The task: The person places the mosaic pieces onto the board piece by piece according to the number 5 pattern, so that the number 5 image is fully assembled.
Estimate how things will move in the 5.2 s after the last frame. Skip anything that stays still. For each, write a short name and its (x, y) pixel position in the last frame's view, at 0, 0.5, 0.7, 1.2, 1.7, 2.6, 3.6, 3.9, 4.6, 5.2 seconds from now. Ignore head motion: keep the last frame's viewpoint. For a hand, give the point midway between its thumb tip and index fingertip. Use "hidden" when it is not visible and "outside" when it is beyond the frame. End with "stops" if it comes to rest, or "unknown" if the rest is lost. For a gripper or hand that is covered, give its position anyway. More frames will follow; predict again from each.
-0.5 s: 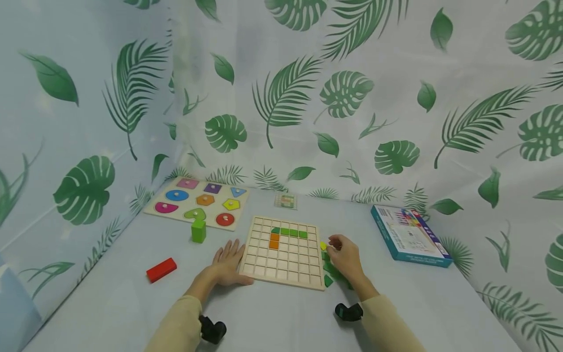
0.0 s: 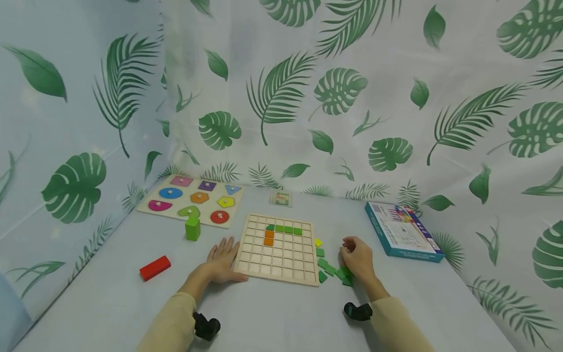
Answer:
orange square tile: hidden hidden hidden (344, 250) (327, 240) (295, 239) (278, 242) stops
right hand: (352, 243) (354, 248) (354, 248) (351, 245) (335, 236) (303, 235) (285, 238) (285, 238) (304, 237) (327, 241)

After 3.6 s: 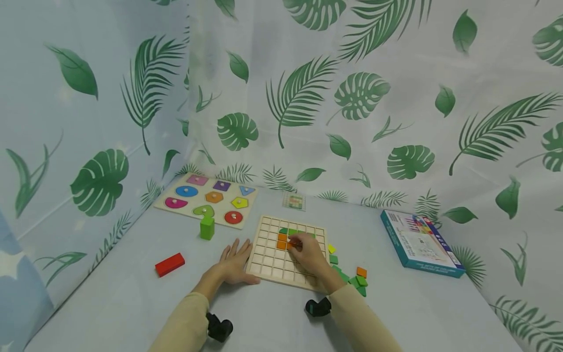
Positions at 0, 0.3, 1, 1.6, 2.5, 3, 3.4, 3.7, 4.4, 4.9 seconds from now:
orange square tile: (362, 272) (362, 272) (362, 272) (362, 272) (362, 272) (361, 272) (362, 272) (361, 270) (349, 261) (331, 252)
right hand: (298, 243) (298, 243) (318, 243) (341, 248) (366, 259) (374, 267) (374, 269) (373, 267) (361, 256) (343, 248)

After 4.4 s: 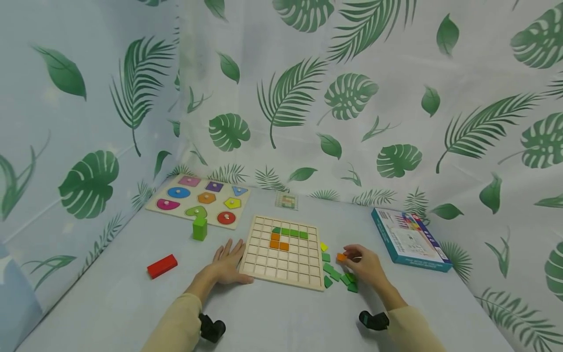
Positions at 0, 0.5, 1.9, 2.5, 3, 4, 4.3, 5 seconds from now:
orange square tile: (341, 258) (324, 250) (294, 248) stops
right hand: (352, 253) (334, 246) (305, 245) (305, 244) (321, 239) (333, 241) (333, 243) (335, 246)

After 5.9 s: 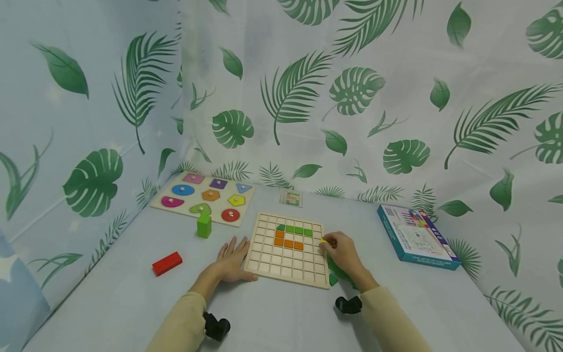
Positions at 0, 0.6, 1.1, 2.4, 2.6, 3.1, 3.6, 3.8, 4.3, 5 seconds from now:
yellow tile: (324, 242) (311, 244) (307, 246) stops
green square tile: (331, 255) (331, 255) (331, 255) (331, 255) (331, 255) (331, 255) (331, 255) (331, 254) (325, 250) (312, 253)
right hand: (330, 241) (318, 242) (316, 245) (341, 244) (342, 246) (342, 251) (343, 250) (343, 249) (336, 246) (323, 250)

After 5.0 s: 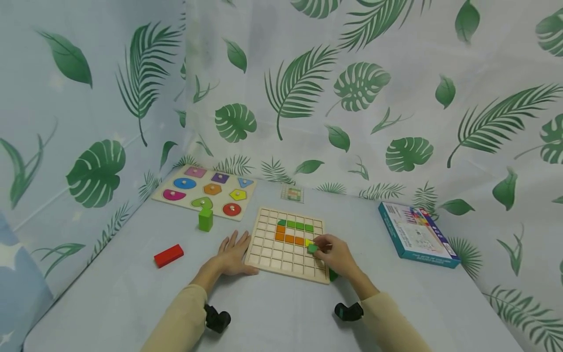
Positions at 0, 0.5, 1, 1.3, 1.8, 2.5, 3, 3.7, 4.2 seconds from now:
green square tile: (341, 269) (341, 269) (341, 269) (341, 269) (341, 269) (341, 269) (342, 268) (338, 262) (329, 257)
right hand: (323, 246) (320, 248) (326, 247) (338, 247) (351, 250) (346, 263) (349, 265) (348, 258) (338, 253)

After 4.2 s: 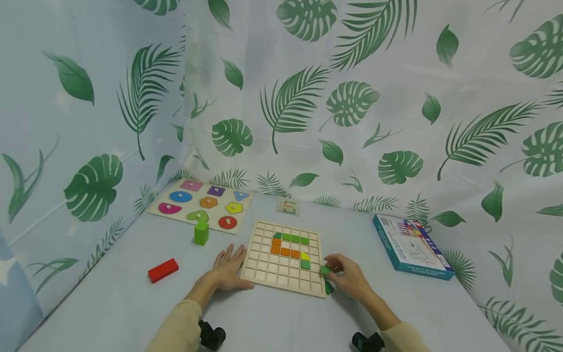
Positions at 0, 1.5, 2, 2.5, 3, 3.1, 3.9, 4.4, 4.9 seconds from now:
green square tile: (325, 270) (305, 273) stops
right hand: (334, 266) (314, 270) (323, 259) (336, 264) (335, 281) stops

